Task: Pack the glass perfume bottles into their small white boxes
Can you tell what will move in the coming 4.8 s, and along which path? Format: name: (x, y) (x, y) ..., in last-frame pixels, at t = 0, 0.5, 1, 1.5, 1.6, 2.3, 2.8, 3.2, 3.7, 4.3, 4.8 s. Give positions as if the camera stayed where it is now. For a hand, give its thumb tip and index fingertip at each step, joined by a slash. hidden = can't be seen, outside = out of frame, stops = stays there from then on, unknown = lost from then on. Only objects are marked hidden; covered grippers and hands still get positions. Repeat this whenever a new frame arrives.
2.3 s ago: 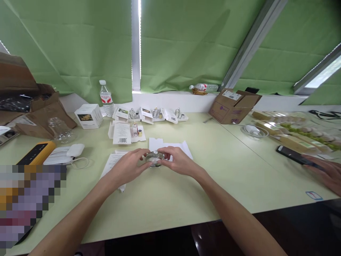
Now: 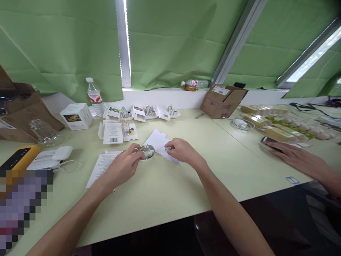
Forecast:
tiny metal nozzle: hidden hidden (163, 149) (163, 149) (163, 149) (163, 149) (163, 149) (160, 147) (153, 144) (148, 147) (147, 147)
left hand: (139, 158)/(143, 162) (137, 157)/(141, 161) (141, 158)/(137, 162) (140, 155)/(139, 149) (140, 155)/(140, 147) (140, 155)/(142, 147) (139, 155)/(142, 147) (140, 155)/(143, 146) (140, 157)/(145, 148) (142, 159)/(148, 150) (142, 159)/(148, 150)
right hand: (171, 151)/(167, 151) (167, 148)/(164, 148) (170, 145)/(168, 144) (169, 144)/(167, 142) (168, 144)/(166, 142) (166, 149)/(162, 148) (166, 149)/(163, 151) (165, 148)/(163, 150) (157, 146)/(153, 144) (152, 150)/(147, 146) (151, 150)/(146, 146)

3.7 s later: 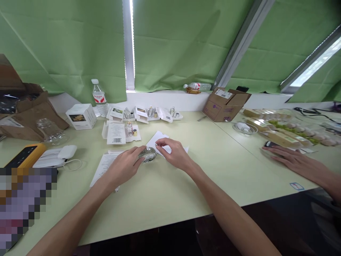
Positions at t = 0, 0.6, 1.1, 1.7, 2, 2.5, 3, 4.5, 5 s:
tiny metal nozzle: (156, 146) (151, 148) stops
right hand: (159, 148)/(156, 145) (155, 151)/(150, 147) (154, 151)/(148, 147) (154, 151)/(148, 146) (155, 151)/(148, 146) (154, 152)/(147, 146) (153, 150)/(147, 147) (151, 151)/(151, 149) (152, 150)/(150, 148)

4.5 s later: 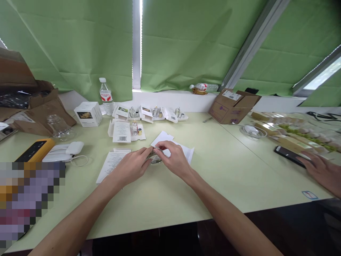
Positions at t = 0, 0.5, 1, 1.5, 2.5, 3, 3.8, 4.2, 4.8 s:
left hand: (151, 159)/(156, 151) (151, 159)/(157, 144) (151, 160)/(160, 144) (150, 160)/(160, 144) (150, 160)/(159, 144) (150, 160)/(158, 144) (150, 160)/(156, 152) stops

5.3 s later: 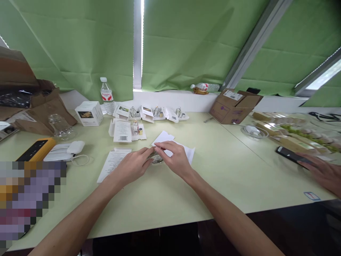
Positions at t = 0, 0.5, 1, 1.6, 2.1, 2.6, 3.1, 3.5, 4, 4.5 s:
right hand: (158, 149)/(153, 146) (159, 148)/(155, 147) (157, 148)/(157, 150) (157, 147)/(160, 153) (157, 148)/(163, 153) (157, 148)/(163, 153) (156, 149)/(163, 153) (156, 150)/(161, 152) (165, 140)/(162, 150) (177, 136)/(175, 140)

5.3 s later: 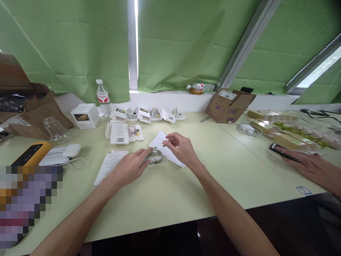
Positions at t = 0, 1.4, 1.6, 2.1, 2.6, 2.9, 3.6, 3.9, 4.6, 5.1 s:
small glass vial: (166, 143) (157, 148) stops
left hand: (148, 160)/(153, 151) (148, 161)/(154, 150) (148, 161)/(154, 150) (149, 161)/(154, 141) stops
right hand: (166, 142)/(166, 139) (159, 148)/(154, 144) (160, 145)/(154, 147) (159, 144)/(158, 152) (159, 144)/(158, 154) (159, 144)/(160, 154) (160, 144)/(162, 155) stops

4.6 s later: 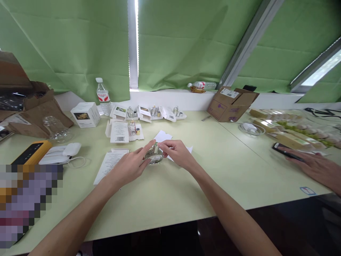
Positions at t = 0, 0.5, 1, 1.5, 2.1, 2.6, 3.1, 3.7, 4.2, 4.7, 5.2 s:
left hand: (149, 160)/(154, 141) (149, 160)/(154, 141) (149, 160)/(154, 141) (149, 160)/(154, 141) (149, 160)/(152, 143) (148, 159)/(154, 148) (149, 159)/(154, 149) (148, 159)/(154, 150) (149, 159)/(155, 151) (148, 159)/(154, 150) (148, 160)/(154, 141)
right hand: (160, 143)/(164, 156) (160, 143)/(165, 156) (160, 143)/(165, 156) (160, 144)/(164, 154) (157, 147)/(157, 154) (155, 152)/(157, 152) (155, 152)/(155, 150) (154, 151)/(160, 158) (154, 152)/(156, 154) (156, 147)/(155, 153) (157, 144)/(155, 152)

